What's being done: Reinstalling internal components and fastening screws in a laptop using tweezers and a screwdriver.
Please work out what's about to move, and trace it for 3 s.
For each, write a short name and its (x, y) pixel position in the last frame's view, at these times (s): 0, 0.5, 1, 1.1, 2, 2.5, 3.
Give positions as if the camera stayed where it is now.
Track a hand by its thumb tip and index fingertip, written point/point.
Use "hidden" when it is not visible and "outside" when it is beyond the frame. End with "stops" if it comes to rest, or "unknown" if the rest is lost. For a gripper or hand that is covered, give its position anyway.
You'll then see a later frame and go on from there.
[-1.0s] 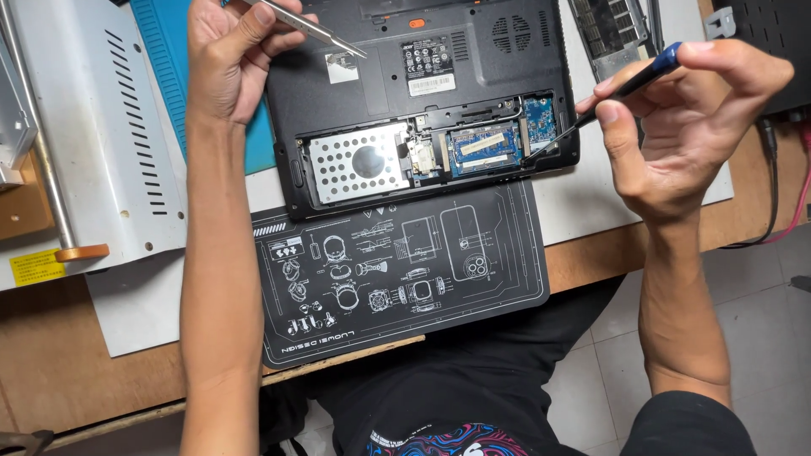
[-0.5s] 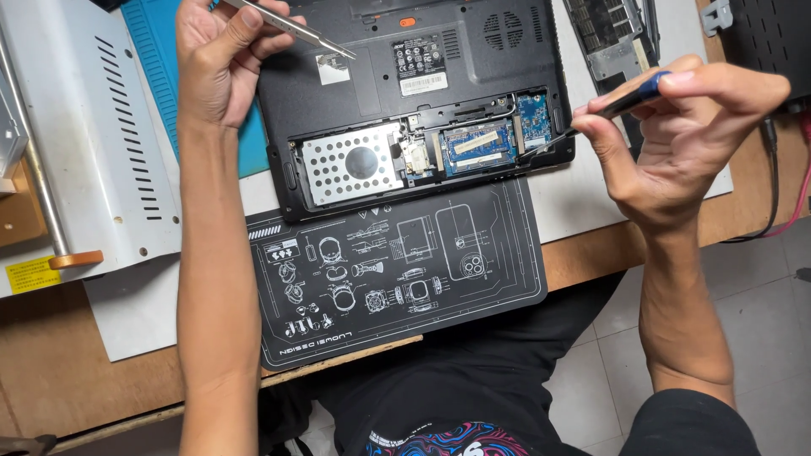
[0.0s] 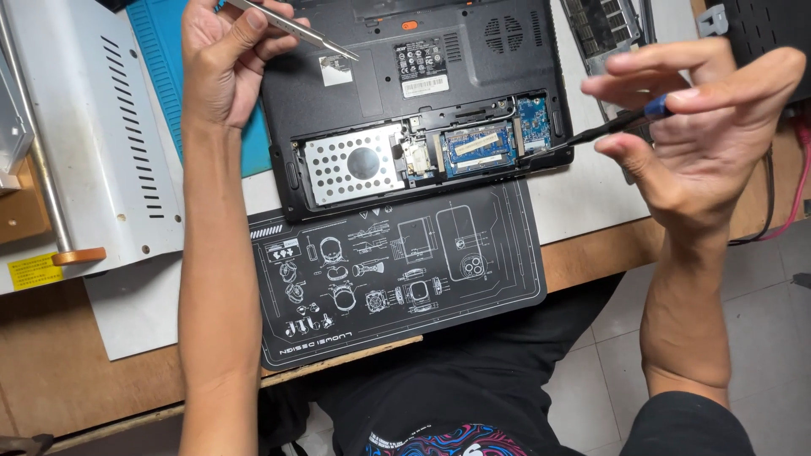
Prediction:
black screwdriver with blue cap: (603, 129) (602, 130) (601, 122) (601, 125) (601, 119) (601, 114) (597, 110)
left hand: (266, 11)/outside (266, 13)/outside (268, 13)/outside (268, 14)/outside (269, 15)/outside (270, 15)/(270, 2) (283, 15)/outside
right hand: (610, 134)/(693, 99) (599, 127)/(695, 102) (611, 127)/(687, 90) (609, 122)/(686, 92) (612, 128)/(691, 93) (609, 119)/(687, 76) (600, 118)/(674, 78)

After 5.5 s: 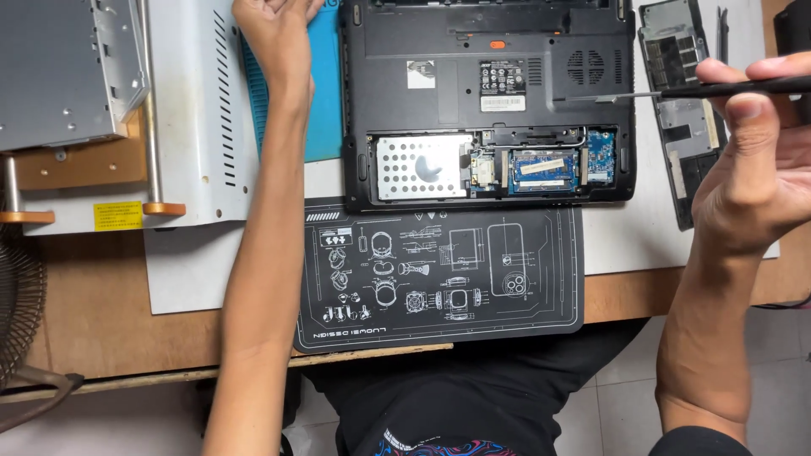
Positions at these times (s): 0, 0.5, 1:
black screwdriver with blue cap: (710, 90) (585, 39) (374, 105)
right hand: (751, 89)/(767, 75) (585, 36)/outside (386, 111)/(414, 72)

